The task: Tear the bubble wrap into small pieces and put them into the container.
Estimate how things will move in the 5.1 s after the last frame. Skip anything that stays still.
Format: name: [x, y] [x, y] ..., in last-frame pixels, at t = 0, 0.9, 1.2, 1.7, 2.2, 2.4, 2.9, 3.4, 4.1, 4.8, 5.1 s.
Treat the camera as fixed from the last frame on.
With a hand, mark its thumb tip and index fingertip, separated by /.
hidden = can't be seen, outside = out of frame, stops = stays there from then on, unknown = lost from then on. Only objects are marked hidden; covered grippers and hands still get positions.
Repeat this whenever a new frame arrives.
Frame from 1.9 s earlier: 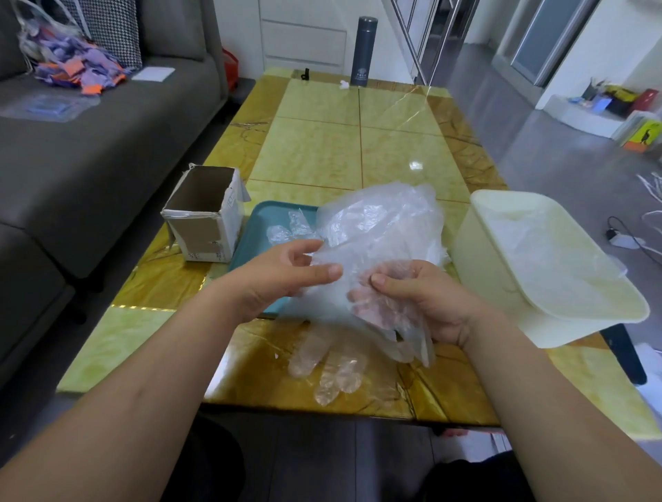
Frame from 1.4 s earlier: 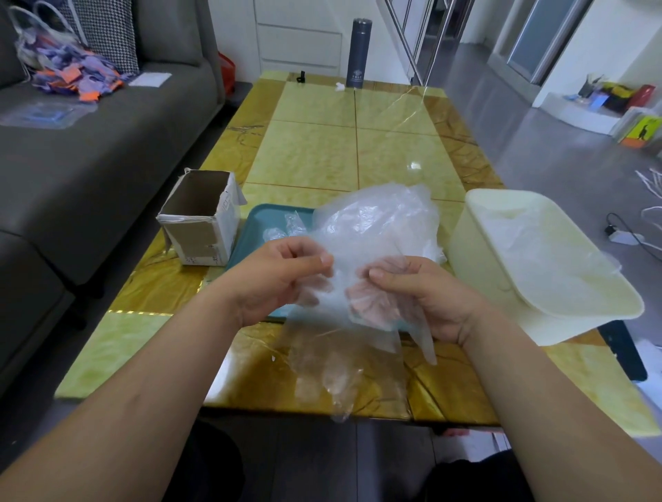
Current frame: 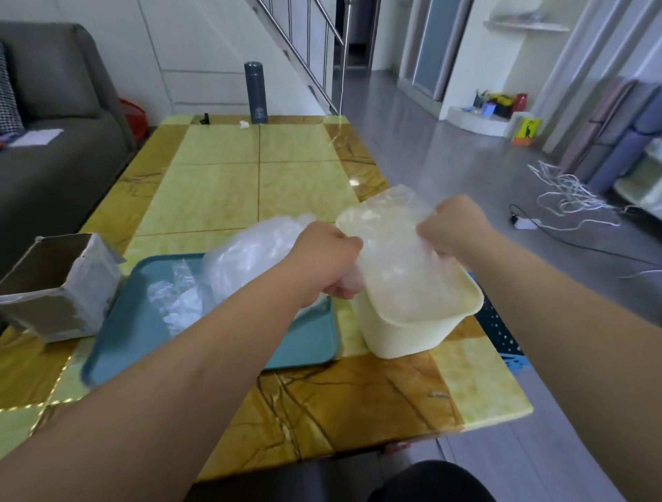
clear plastic gloves: [401, 254] [403, 270] hidden hidden hidden hidden hidden hidden hidden hidden hidden
clear plastic gloves: hidden hidden [208, 319] [194, 327] [222, 330] [236, 325] [237, 311] [210, 375] [207, 397] [217, 367] [223, 342]
left hand: [355, 248]/[354, 259] [238, 325]/[226, 313] [211, 340]/[208, 342] [181, 301]/[186, 319] [169, 303]/[171, 309] [217, 355]/[214, 340] [167, 319]/[166, 313] [183, 321]/[193, 312] [201, 332]/[196, 329] [178, 318]/[187, 303] [186, 330]/[193, 335]
right hand: [438, 233]/[433, 243] [302, 241]/[295, 251] [246, 323]/[239, 305] [191, 324]/[214, 321] [232, 291]/[237, 298] [246, 283]/[248, 298] [268, 270]/[266, 289] [197, 341]/[207, 329] [195, 364]/[193, 345] [207, 339]/[207, 328] [224, 307]/[226, 310]

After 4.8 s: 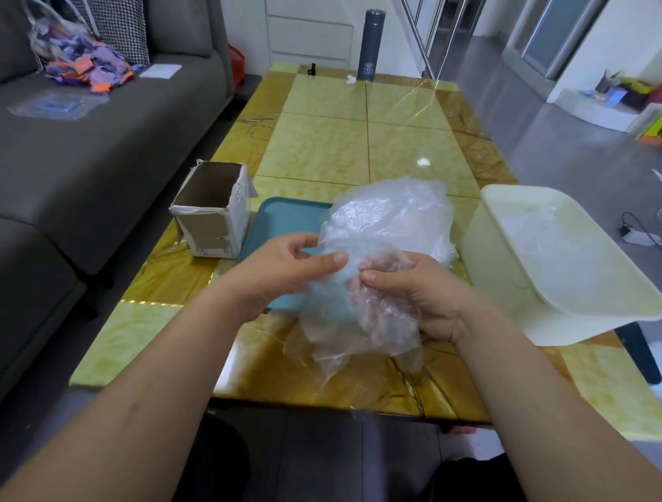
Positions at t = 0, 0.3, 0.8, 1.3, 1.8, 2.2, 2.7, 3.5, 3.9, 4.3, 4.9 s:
clear plastic gloves: [360, 311] [368, 289] [370, 287] [475, 229] [552, 247] [548, 275] [539, 277] hidden hidden hidden hidden
clear plastic gloves: hidden hidden hidden hidden hidden hidden hidden [356, 251] [341, 254] [349, 256] [364, 265]
left hand: [347, 256]/[332, 245] [344, 270]/[341, 276] [346, 258]/[353, 267] [462, 214]/[468, 218] [538, 223]/[529, 245] [528, 238]/[507, 253] [419, 227]/[410, 215] [329, 261]/[333, 247] [323, 219]/[325, 221] [349, 238]/[352, 254] [317, 243]/[321, 249]
right hand: [364, 282]/[357, 272] [385, 255]/[376, 259] [395, 259]/[384, 271] [516, 191]/[505, 203] [584, 207]/[581, 207] [524, 247]/[522, 226] [527, 219]/[520, 221] [390, 238]/[397, 222] [382, 253]/[384, 208] [361, 246]/[378, 248] [405, 236]/[421, 262]

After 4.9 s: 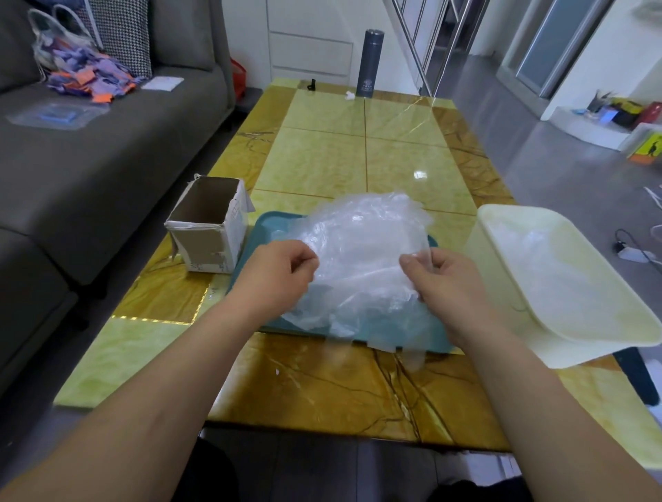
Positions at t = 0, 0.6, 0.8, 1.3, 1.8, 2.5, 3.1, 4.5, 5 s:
clear plastic gloves: [360, 285] [385, 291] [381, 290] [355, 280] [364, 309] [352, 311] [363, 301] [565, 252] [569, 264]
left hand: [313, 261]/[317, 267] [312, 332]/[314, 314] [309, 335]/[319, 320] [310, 254]/[308, 256] [339, 263]/[349, 259] [332, 248]/[321, 228] [337, 292]/[331, 283] [521, 231]/[508, 245] [535, 268]/[510, 269]
right hand: [402, 256]/[417, 282] [437, 259]/[432, 256] [418, 259]/[413, 253] [423, 256]/[416, 248] [390, 261]/[383, 259] [372, 272]/[356, 272] [387, 270]/[386, 272] [622, 248]/[632, 252] [515, 264]/[521, 236]

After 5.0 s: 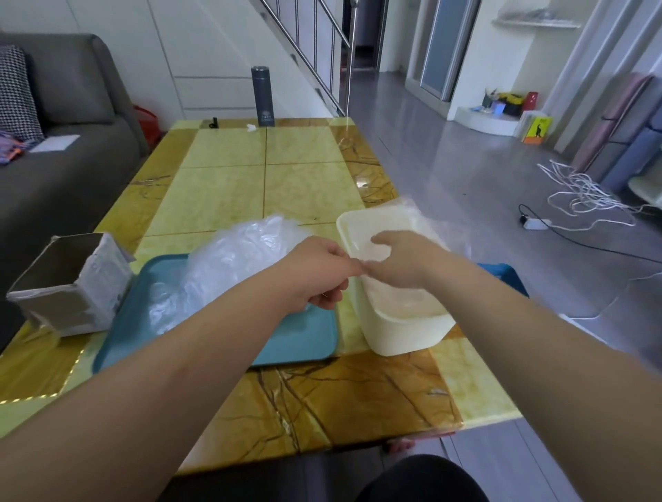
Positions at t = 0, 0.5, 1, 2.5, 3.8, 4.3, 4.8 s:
clear plastic gloves: [403, 254] [391, 291] hidden hidden hidden hidden hidden
clear plastic gloves: hidden hidden [212, 311] [230, 313] [210, 381] [201, 376] [203, 367]
left hand: [368, 264]/[350, 269] [273, 275]/[268, 286] [212, 343]/[200, 317] [231, 364]/[240, 363] [195, 329]/[212, 330] [205, 321]/[209, 325] [160, 299]/[163, 315]
right hand: [363, 262]/[373, 235] [365, 244]/[364, 249] [233, 314]/[221, 295] [260, 268]/[258, 272] [238, 323]/[244, 323] [230, 283]/[211, 325] [230, 309]/[226, 317]

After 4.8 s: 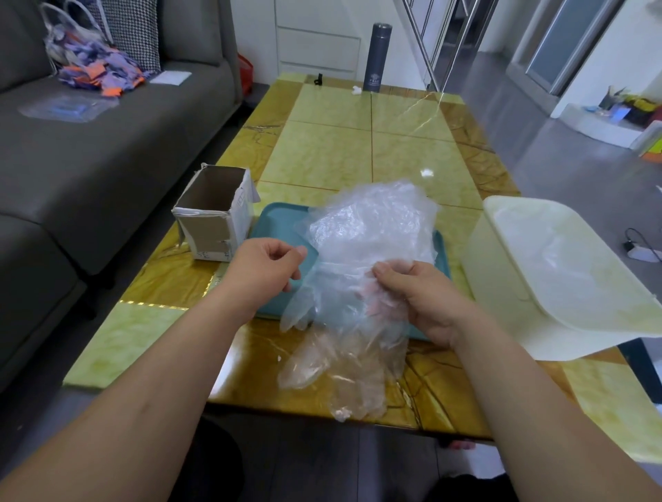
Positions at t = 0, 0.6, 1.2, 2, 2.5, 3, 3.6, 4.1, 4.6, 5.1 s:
clear plastic gloves: [346, 321] [360, 311] [427, 250] [582, 264] [543, 265] [572, 261] hidden hidden hidden hidden
clear plastic gloves: hidden hidden hidden hidden hidden hidden [360, 269] [347, 271] [372, 271] [400, 289]
left hand: [306, 245]/[303, 261] [343, 285]/[346, 283] [389, 214]/[397, 210] [534, 225]/[519, 247] [493, 223]/[478, 262] [374, 282]/[371, 274] [341, 277]/[344, 275] [337, 247]/[339, 254] [341, 238]/[317, 265] [311, 323]/[328, 284]
right hand: [372, 270]/[366, 277] [383, 268]/[371, 272] [456, 213]/[455, 223] [596, 231]/[605, 228] [512, 275]/[508, 251] [464, 216]/[451, 221] [402, 277]/[384, 237] [369, 271]/[388, 217] [411, 240]/[416, 251] [425, 242]/[429, 237]

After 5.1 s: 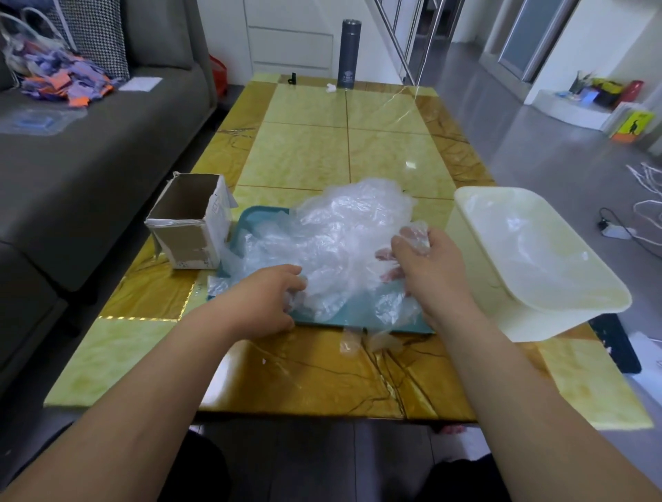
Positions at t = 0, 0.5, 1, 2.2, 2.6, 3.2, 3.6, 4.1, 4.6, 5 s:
clear plastic gloves: [378, 285] [341, 276] [332, 321] [333, 301] [333, 283] [425, 236] [552, 204] [553, 251] [520, 255] [542, 253]
left hand: [294, 325]/[309, 284] [287, 255]/[279, 254] [313, 265]/[320, 265] [324, 266]/[327, 270] [311, 250]/[318, 258] [375, 222]/[384, 225] [499, 196]/[489, 200] [493, 227]/[482, 235] [452, 247]/[447, 256] [345, 297]/[326, 283]
right hand: [398, 237]/[402, 232] [382, 240]/[377, 239] [353, 251]/[340, 261] [369, 239]/[353, 252] [372, 250]/[357, 266] [453, 195]/[444, 210] [569, 176]/[576, 176] [540, 191]/[549, 162] [485, 249]/[483, 241] [389, 223]/[373, 221]

